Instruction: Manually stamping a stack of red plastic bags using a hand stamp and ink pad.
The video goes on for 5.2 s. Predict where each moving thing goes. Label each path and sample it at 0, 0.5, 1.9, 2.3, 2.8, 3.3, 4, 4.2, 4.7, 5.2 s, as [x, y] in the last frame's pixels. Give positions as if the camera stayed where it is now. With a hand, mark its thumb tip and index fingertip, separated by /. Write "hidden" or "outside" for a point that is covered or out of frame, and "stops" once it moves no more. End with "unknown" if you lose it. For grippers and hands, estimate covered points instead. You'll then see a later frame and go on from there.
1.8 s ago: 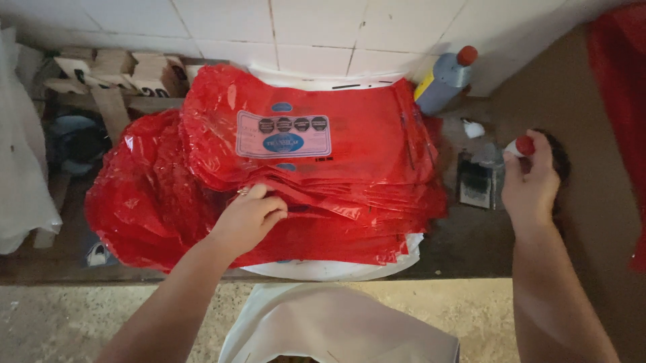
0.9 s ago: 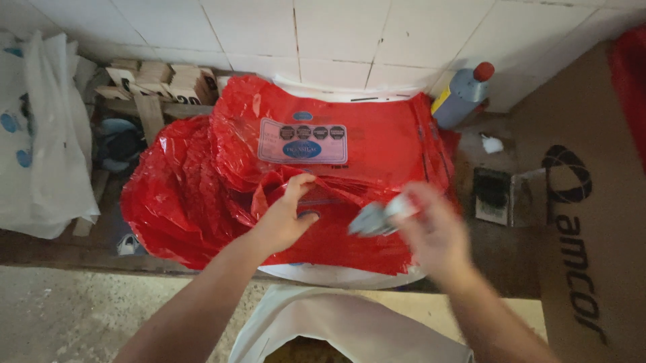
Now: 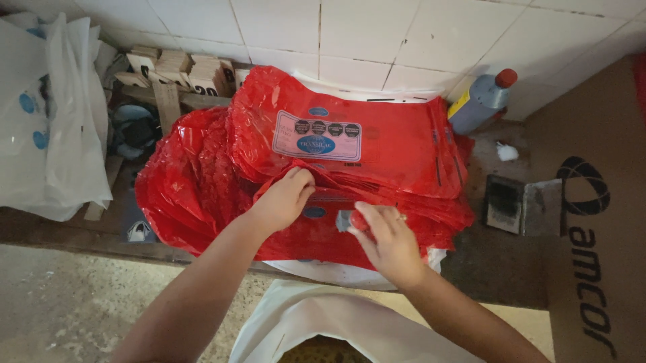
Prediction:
hand stamp with red and white handle: [350, 220] [391, 185] [351, 223] [346, 191] [510, 164] [529, 185] [348, 205] [318, 198] [381, 167] [332, 211]
left hand: [312, 191]/[311, 190] [310, 217]/[311, 212] [300, 186]/[303, 185] [309, 232]/[316, 214] [310, 213]/[308, 214] [313, 198]/[312, 197] [307, 185]/[309, 174] [301, 201]/[308, 174] [294, 206]/[293, 209] [294, 184]/[296, 182]
right hand: [354, 227]/[356, 202] [401, 190]/[415, 160] [355, 228]/[362, 200] [346, 192]/[351, 166] [523, 174]/[547, 151] [534, 190]/[555, 172] [355, 211]/[361, 180] [319, 207]/[322, 181] [392, 171]/[407, 144] [337, 220]/[343, 193]

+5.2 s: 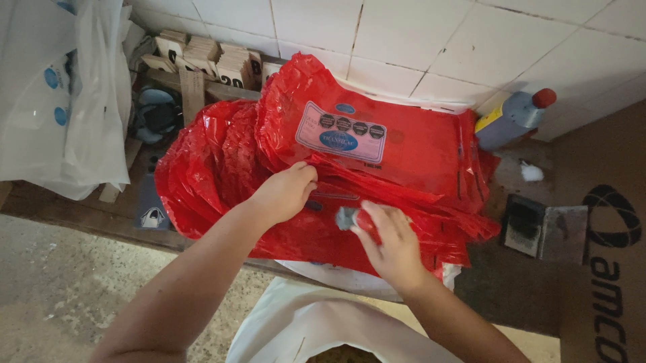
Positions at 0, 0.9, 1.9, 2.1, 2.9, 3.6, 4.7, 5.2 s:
hand stamp with red and white handle: [353, 219] [369, 215] [353, 210] [358, 190] [567, 196] [551, 207] [369, 175] [384, 227]
left hand: [315, 186]/[316, 184] [313, 186]/[314, 184] [317, 185]/[316, 180] [324, 214]/[327, 205] [327, 191]/[326, 190] [330, 222]/[337, 187] [309, 229]/[312, 198] [311, 177]/[308, 172]
right hand: [357, 228]/[367, 202] [374, 221]/[386, 192] [356, 217]/[363, 191] [360, 197]/[365, 169] [576, 208]/[610, 186] [561, 214]/[580, 194] [380, 180]/[396, 150] [387, 233]/[401, 204]

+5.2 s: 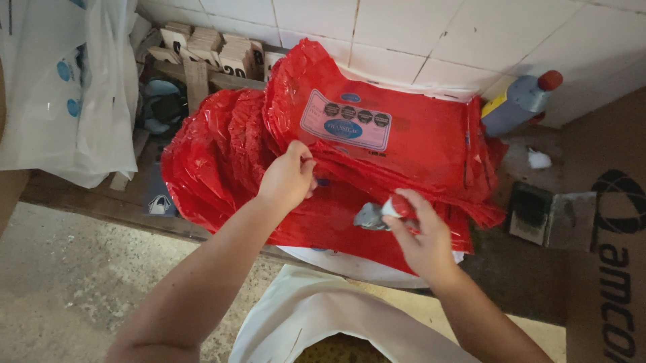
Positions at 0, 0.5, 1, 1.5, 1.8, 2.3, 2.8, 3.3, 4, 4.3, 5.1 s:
hand stamp with red and white handle: [384, 213] [357, 190] [424, 207] [363, 180] [463, 189] [573, 202] [561, 188] [353, 197] [399, 208] [362, 198] [349, 200]
left hand: [312, 165]/[309, 159] [315, 206]/[325, 191] [324, 186]/[324, 181] [318, 205]/[324, 198] [322, 206]/[327, 197] [332, 186]/[326, 187] [325, 197]/[332, 176] [314, 213]/[334, 182] [320, 188]/[319, 193] [321, 170]/[323, 172] [320, 174]/[323, 169]
right hand: [386, 219]/[400, 190] [357, 195]/[364, 172] [431, 212]/[450, 187] [363, 184]/[374, 158] [475, 200]/[503, 176] [575, 210]/[607, 194] [570, 193]/[592, 175] [354, 205]/[363, 179] [411, 217]/[430, 190] [359, 208]/[372, 184] [351, 208]/[363, 183]

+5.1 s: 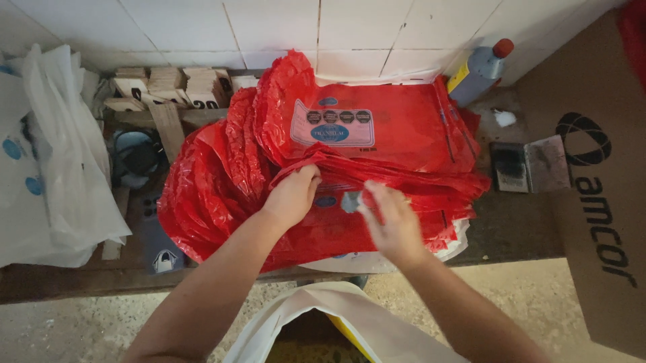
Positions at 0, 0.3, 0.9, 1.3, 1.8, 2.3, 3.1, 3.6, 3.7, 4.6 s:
hand stamp with red and white handle: [359, 201] [368, 176] [546, 149] [531, 145] [536, 141] [397, 200] [371, 204] [391, 180] [407, 181] [353, 211]
left hand: [320, 182]/[320, 176] [319, 219]/[325, 206] [323, 201]/[320, 197] [318, 198]/[316, 198] [318, 199]/[315, 200] [322, 179]/[316, 177] [317, 189]/[318, 183] [318, 231]/[323, 219] [320, 226]/[322, 218] [315, 184]/[316, 186]
right hand: [362, 207]/[369, 181] [374, 177]/[379, 152] [554, 153]/[576, 133] [544, 145]/[556, 123] [546, 144]/[555, 121] [412, 193]/[418, 164] [375, 213]/[381, 182] [404, 178]/[412, 154] [424, 179]/[434, 156] [356, 222]/[363, 197]

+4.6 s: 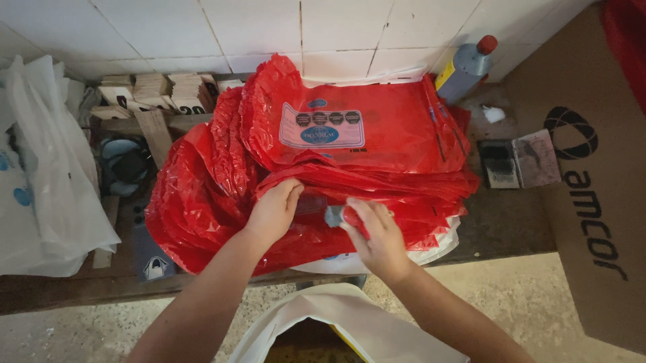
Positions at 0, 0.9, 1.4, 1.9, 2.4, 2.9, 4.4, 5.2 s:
hand stamp with red and white handle: [340, 215] [481, 162] [517, 142] [496, 138] [326, 206] [417, 191] [520, 169] [540, 133]
left hand: [303, 189]/[305, 191] [303, 193]/[300, 191] [310, 236]/[314, 198] [305, 228]/[318, 190] [298, 241]/[305, 209] [310, 222]/[308, 220] [305, 208]/[307, 206] [314, 232]/[309, 235]
right hand: [344, 226]/[349, 201] [496, 174]/[525, 151] [528, 145]/[541, 123] [519, 143]/[528, 122] [328, 214]/[326, 188] [439, 189]/[447, 170] [536, 175]/[555, 153] [553, 137]/[571, 114]

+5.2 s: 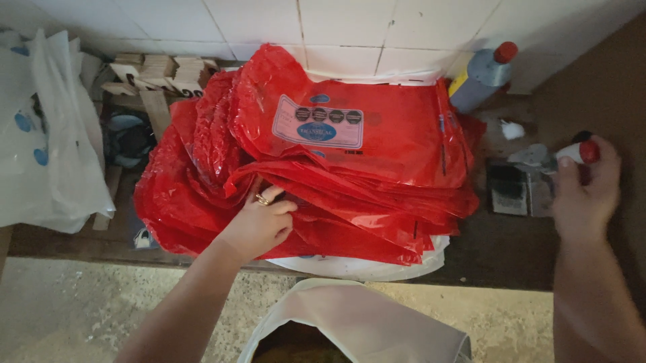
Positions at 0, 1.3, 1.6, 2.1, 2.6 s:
hand stamp with red and white handle: [554, 156] [532, 161] [527, 165] [433, 194] [490, 226]
left hand: [290, 227]/[286, 229] [293, 221]/[287, 224] [286, 205]/[287, 204] [286, 194]/[283, 183] [290, 220]/[314, 178]
right hand: [569, 163]/[594, 140] [543, 168]/[560, 143] [541, 169]/[557, 144] [455, 198]/[473, 168] [508, 235]/[532, 218]

